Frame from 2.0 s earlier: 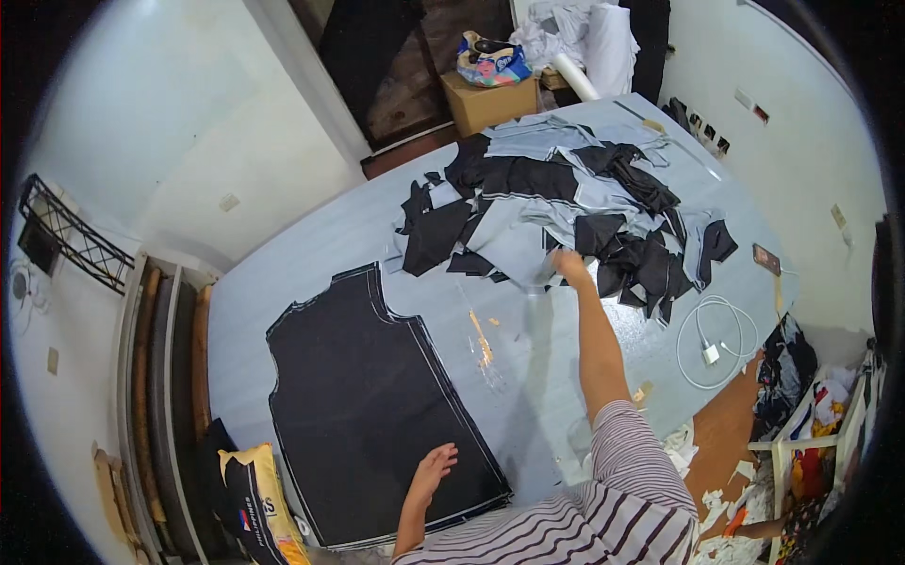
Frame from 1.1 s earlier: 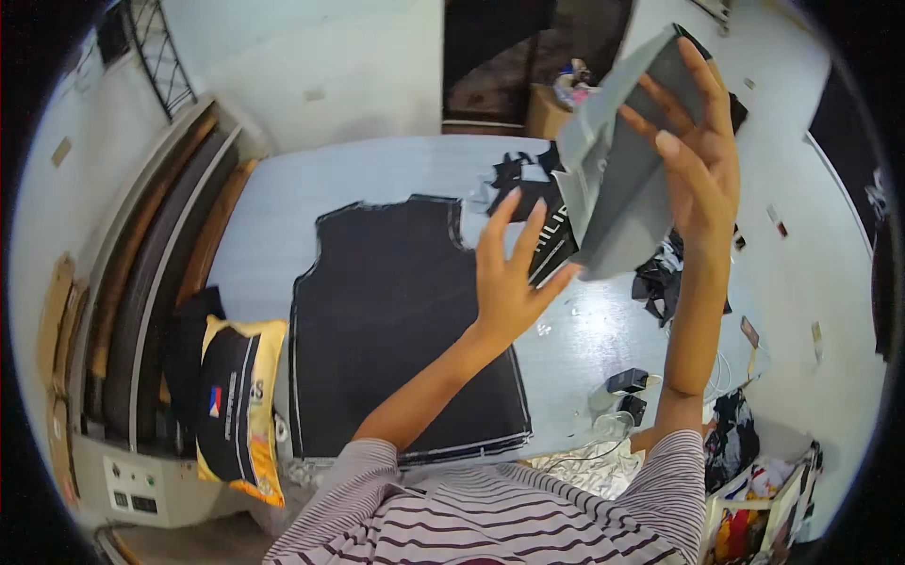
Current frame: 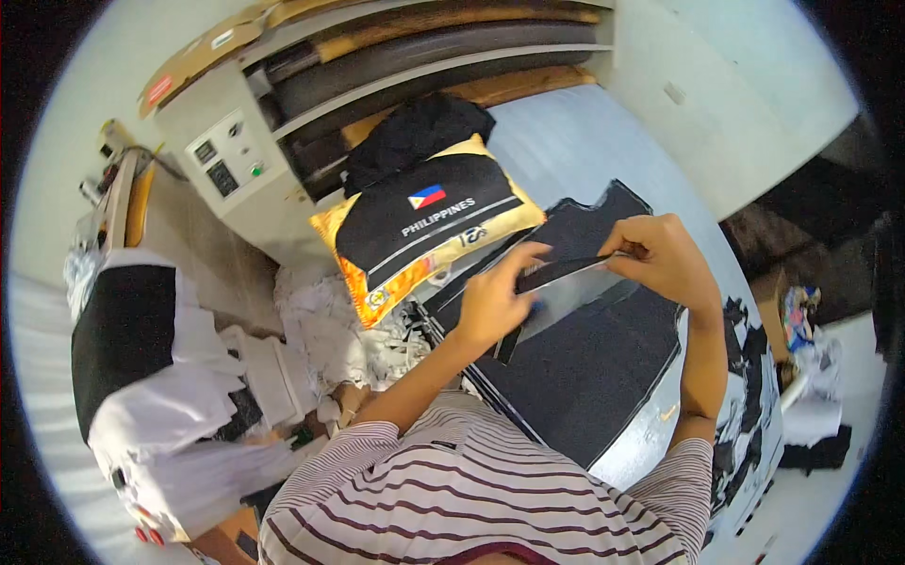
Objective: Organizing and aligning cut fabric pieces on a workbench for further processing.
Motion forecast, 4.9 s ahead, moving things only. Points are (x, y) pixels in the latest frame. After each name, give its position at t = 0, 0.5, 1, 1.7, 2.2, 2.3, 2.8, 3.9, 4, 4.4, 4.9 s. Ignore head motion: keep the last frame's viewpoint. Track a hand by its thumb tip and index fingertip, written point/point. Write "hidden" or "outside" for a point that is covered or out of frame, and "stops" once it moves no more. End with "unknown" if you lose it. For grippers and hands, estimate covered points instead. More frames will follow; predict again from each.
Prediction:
small black PHILIPPINES flag fabric piece: (566, 290) (487, 237) (411, 125) (422, 201) (422, 202) (426, 205) (435, 200) stops
large black shirt panel with grey reverse: (700, 494) (700, 494) (700, 494) (700, 494) (700, 494) (700, 494) (700, 494) (700, 494) (700, 494) (713, 495) (795, 496)
left hand: (529, 289)/(538, 250) (372, 266)/(378, 235) (295, 137)/(302, 118) (360, 265)/(364, 247) (363, 269)/(366, 251) (362, 271)/(365, 253) (393, 301)/(386, 274) (541, 366)/(554, 346) (533, 363)/(546, 343) (632, 399)/(648, 389) (711, 490)/(731, 482)
right hand: (614, 269)/(617, 258) (594, 186)/(603, 181) (539, 85)/(530, 78) (526, 191)/(523, 188) (511, 194)/(505, 185) (516, 195)/(510, 187) (548, 248)/(546, 235) (673, 493)/(665, 494) (672, 493)/(665, 496) (726, 507)/(726, 501) unknown

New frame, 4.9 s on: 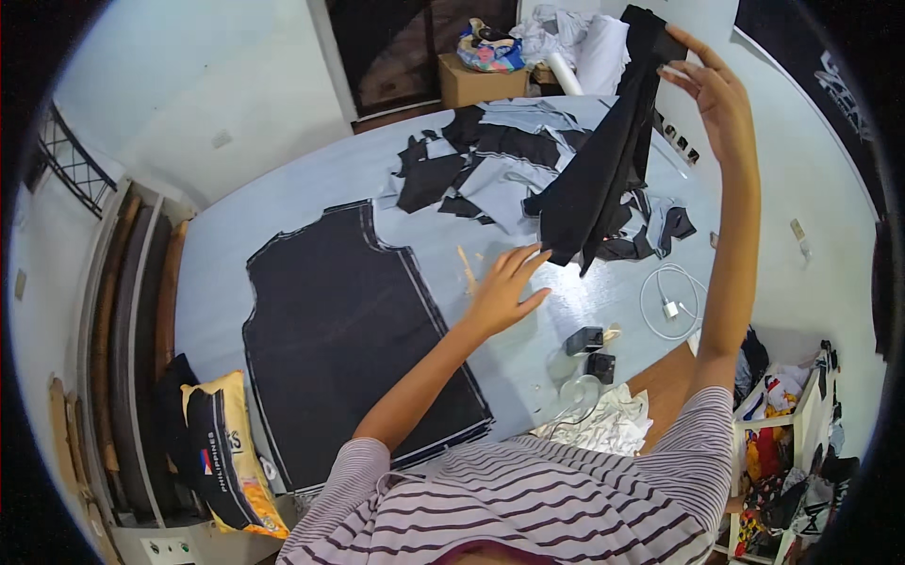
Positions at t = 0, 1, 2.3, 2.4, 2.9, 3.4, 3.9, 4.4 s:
large black shirt panel with grey reverse: (605, 158) (166, 482) (296, 368) (266, 393) (221, 462) (226, 421) (236, 382) (345, 393)
left hand: (547, 291)/(550, 255) (165, 299)/(128, 277) (180, 317)/(184, 305) (160, 318)/(179, 320) (169, 393)/(163, 352) (226, 442)/(227, 429) (314, 412)/(286, 367) (368, 388)/(354, 353)
right hand: (707, 65)/(683, 47) (61, 440)/(41, 275) (560, 20)/(546, 15) (448, 78)/(445, 82) (169, 367)/(187, 356) (177, 249)/(195, 249) (215, 271)/(223, 258) (184, 370)/(235, 323)

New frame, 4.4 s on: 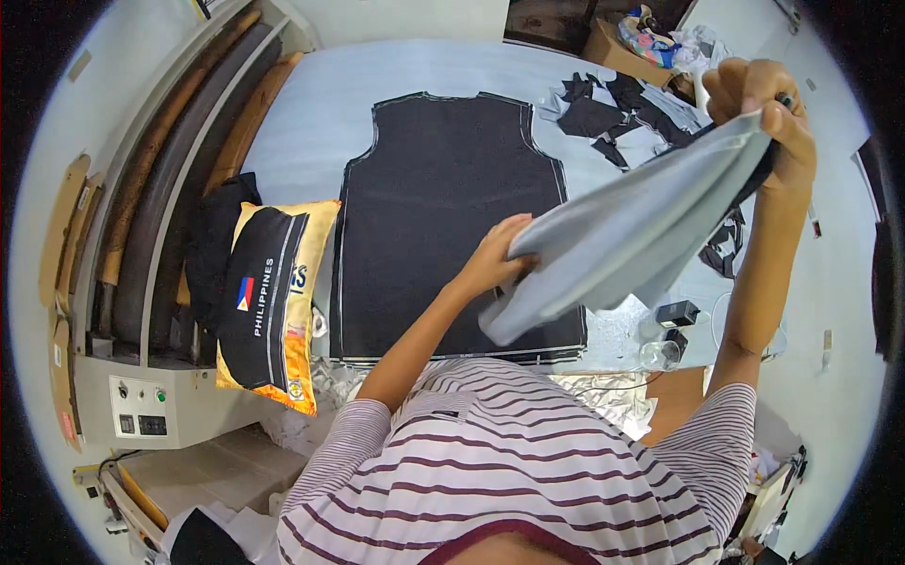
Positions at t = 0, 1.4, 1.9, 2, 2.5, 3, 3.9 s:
large black shirt panel with grey reverse: (636, 233) (469, 137) (457, 150) (443, 111) (460, 27) (452, 156) (459, 234)
left hand: (530, 261)/(533, 221) (177, 52)/(188, 50) (319, 2)/(318, 8) outside (200, 43)/(203, 39) (353, 235)/(346, 221) (361, 331)/(341, 318)
right hand: (773, 120)/(753, 121) (800, 133)/(791, 112) (615, 12)/(611, 12) outside (743, 33)/(736, 22) (591, 201)/(603, 195) (568, 334)/(582, 323)

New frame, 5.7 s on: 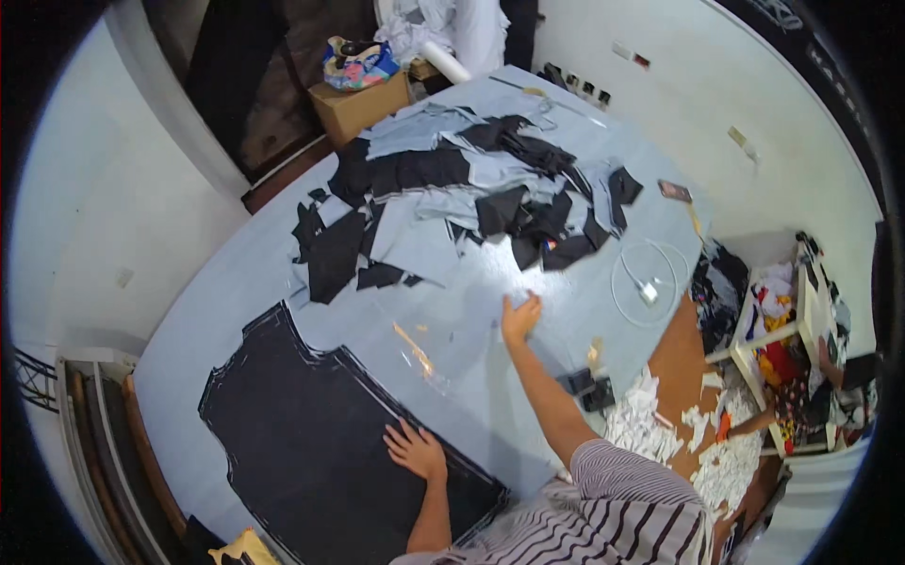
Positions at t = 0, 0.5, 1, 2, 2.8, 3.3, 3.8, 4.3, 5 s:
large black shirt panel with grey reverse and striped hem: (417, 171) (417, 171) (416, 179) (437, 227) (430, 494) outside (335, 543) (351, 522) (369, 538)
left hand: (420, 431)/(400, 422) (433, 433)/(413, 420) (428, 443)/(412, 431) (424, 433)/(409, 419) (296, 461)/(266, 415) unknown
right hand: (509, 294)/(532, 291) (579, 183)/(594, 179) (468, 216)/(474, 201) (480, 241)/(485, 244) (323, 547)/(283, 449) (502, 518)/(485, 493) (456, 518)/(448, 504) (423, 496)/(418, 485) (494, 503)/(494, 496)

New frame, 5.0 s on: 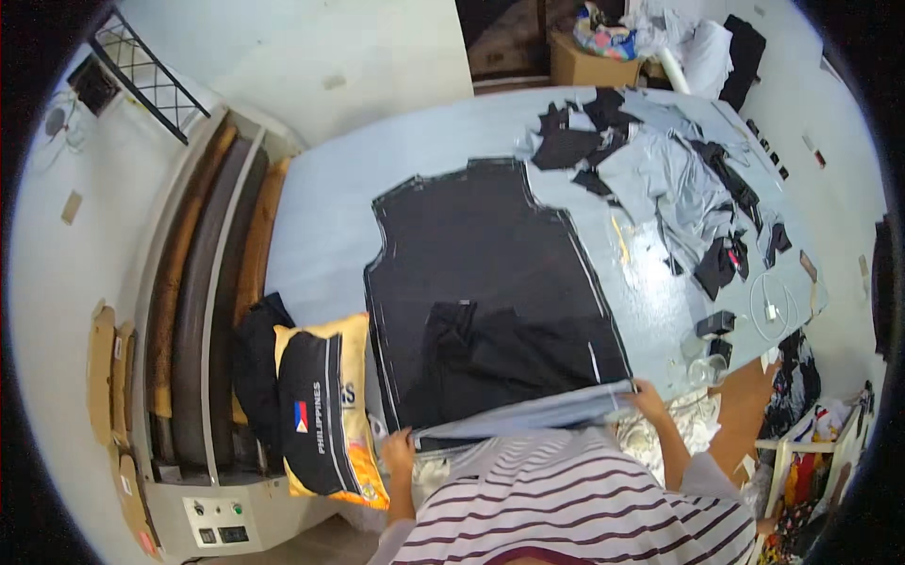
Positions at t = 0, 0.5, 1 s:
large black shirt panel with grey reverse and striped hem: (509, 367) (507, 351) (397, 99)
left hand: (410, 436)/(407, 427) (389, 369)/(387, 370) (154, 54)/(159, 57)
right hand: (622, 395)/(623, 389) (611, 336)/(613, 333) outside

